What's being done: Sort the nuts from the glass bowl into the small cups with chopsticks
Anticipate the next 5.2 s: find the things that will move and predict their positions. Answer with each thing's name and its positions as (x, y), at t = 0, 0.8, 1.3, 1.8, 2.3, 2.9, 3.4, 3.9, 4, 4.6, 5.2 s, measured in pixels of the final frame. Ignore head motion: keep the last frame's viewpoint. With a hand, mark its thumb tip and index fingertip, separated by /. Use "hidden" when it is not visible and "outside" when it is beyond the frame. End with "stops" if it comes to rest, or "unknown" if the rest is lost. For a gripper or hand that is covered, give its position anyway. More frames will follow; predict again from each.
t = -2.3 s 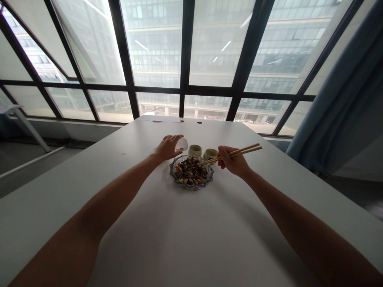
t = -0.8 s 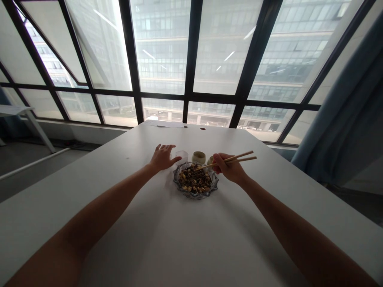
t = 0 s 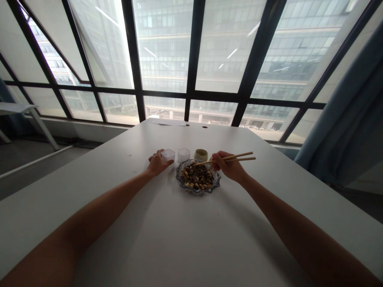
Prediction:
pair of wooden chopsticks: (225, 160) (231, 156) (228, 159) (229, 157) (230, 156) (229, 157) (230, 157) (228, 158) (228, 158) (231, 157) (233, 156)
left hand: (172, 161)/(163, 150) (173, 162)/(166, 152) (173, 163)/(168, 151) (170, 162)/(170, 151) (170, 162)/(170, 151) (171, 162)/(166, 150) (173, 162)/(165, 151) (184, 155)/(178, 143) (188, 155)/(181, 143) (186, 155)/(189, 141) (205, 155)/(197, 144)
right hand: (213, 154)/(213, 163) (221, 147)/(218, 158) (216, 151)/(215, 162) (221, 146)/(219, 158) (220, 147)/(219, 159) (220, 148)/(219, 160) (219, 148)/(218, 160) (218, 148)/(218, 160) (219, 148)/(218, 160) (222, 146)/(220, 159) (219, 148)/(221, 161)

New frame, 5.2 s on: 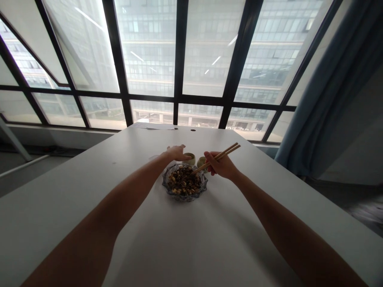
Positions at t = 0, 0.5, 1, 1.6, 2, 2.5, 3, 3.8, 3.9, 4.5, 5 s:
left hand: (192, 158)/(185, 147) (194, 165)/(188, 156) (192, 161)/(198, 148) (192, 163)/(193, 149) (195, 164)/(186, 156) (185, 156)/(183, 147) (162, 167)/(158, 155) stops
right hand: (204, 151)/(207, 164) (205, 150)/(208, 163) (209, 148)/(210, 161) (205, 156)/(206, 162) (213, 147)/(212, 161) (199, 159)/(206, 169) (204, 154)/(209, 166) (199, 160)/(207, 171) (198, 161)/(207, 171) (200, 159)/(206, 169) (202, 157)/(207, 168)

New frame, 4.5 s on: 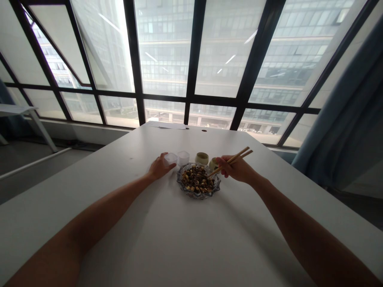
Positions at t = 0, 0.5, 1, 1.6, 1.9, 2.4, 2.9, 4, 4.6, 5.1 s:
pair of wooden chopsticks: (229, 163) (231, 161) (232, 160) (238, 154) (238, 156) (238, 156) (238, 157) hidden (227, 162) (232, 159)
left hand: (175, 163)/(167, 152) (174, 163)/(168, 152) (175, 164)/(168, 152) (172, 164)/(169, 151) (173, 161)/(163, 151) (176, 160)/(167, 148) (188, 157)/(187, 143) (190, 158)/(190, 144) (183, 158)/(179, 148) (173, 163)/(163, 150)
right hand: (215, 158)/(220, 169) (218, 157)/(221, 167) (219, 154)/(222, 166) (230, 140)/(228, 156) (226, 147)/(225, 161) (228, 147)/(227, 160) (227, 149)/(228, 163) unknown

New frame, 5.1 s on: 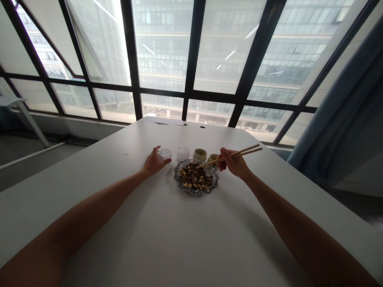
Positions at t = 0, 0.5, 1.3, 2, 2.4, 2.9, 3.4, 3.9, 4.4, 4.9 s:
pair of wooden chopsticks: (230, 156) (229, 157) (232, 155) (227, 159) (226, 160) (223, 160) (231, 157) (233, 154) (230, 156) (230, 156)
left hand: (170, 160)/(160, 146) (170, 161)/(161, 151) (167, 162)/(169, 150) (169, 164)/(167, 151) (170, 165)/(167, 151) stops
right hand: (220, 148)/(218, 160) (219, 149)/(218, 160) (220, 148)/(218, 160) (214, 155)/(216, 165) (213, 155)/(215, 165) (212, 155)/(214, 165) (216, 151)/(218, 162) (220, 145)/(219, 157) (219, 146)/(218, 160) (216, 150)/(217, 161)

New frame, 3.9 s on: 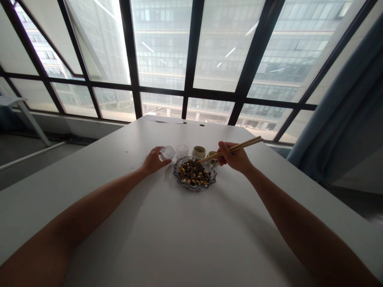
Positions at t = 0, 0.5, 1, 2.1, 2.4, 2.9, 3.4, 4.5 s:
pair of wooden chopsticks: (231, 150) (228, 152) (228, 152) (233, 151) (236, 148) (245, 144) (248, 143) (231, 151)
left hand: (170, 160)/(165, 148) (170, 160)/(164, 149) (170, 160)/(164, 148) (182, 152)/(189, 139) (184, 153)/(180, 138) (203, 159)/(204, 145) (201, 159)/(205, 141) (202, 153)/(198, 142)
right hand: (218, 142)/(218, 154) (217, 143)/(217, 157) (214, 146)/(215, 157) (221, 142)/(221, 154) (224, 139)/(223, 152) (232, 135)/(230, 148) (235, 133)/(233, 146) (219, 146)/(219, 157)

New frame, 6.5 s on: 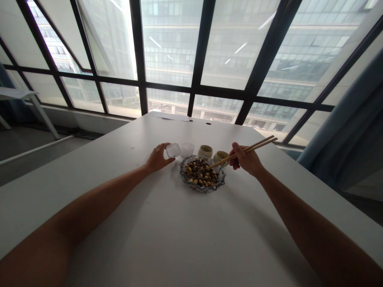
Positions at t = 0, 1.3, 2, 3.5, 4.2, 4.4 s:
pair of wooden chopsticks: (243, 152) (243, 154) (235, 158) (232, 155) (246, 171) (244, 174)
left hand: (173, 158)/(171, 145) (195, 150)/(187, 138) (188, 151)/(196, 138) (180, 152)/(174, 141) (174, 157)/(166, 150) (173, 158)/(168, 148)
right hand: (231, 142)/(230, 157) (227, 147)/(228, 160) (221, 151)/(223, 162) (220, 147)/(219, 159) (246, 160)/(234, 168) (241, 162)/(232, 169)

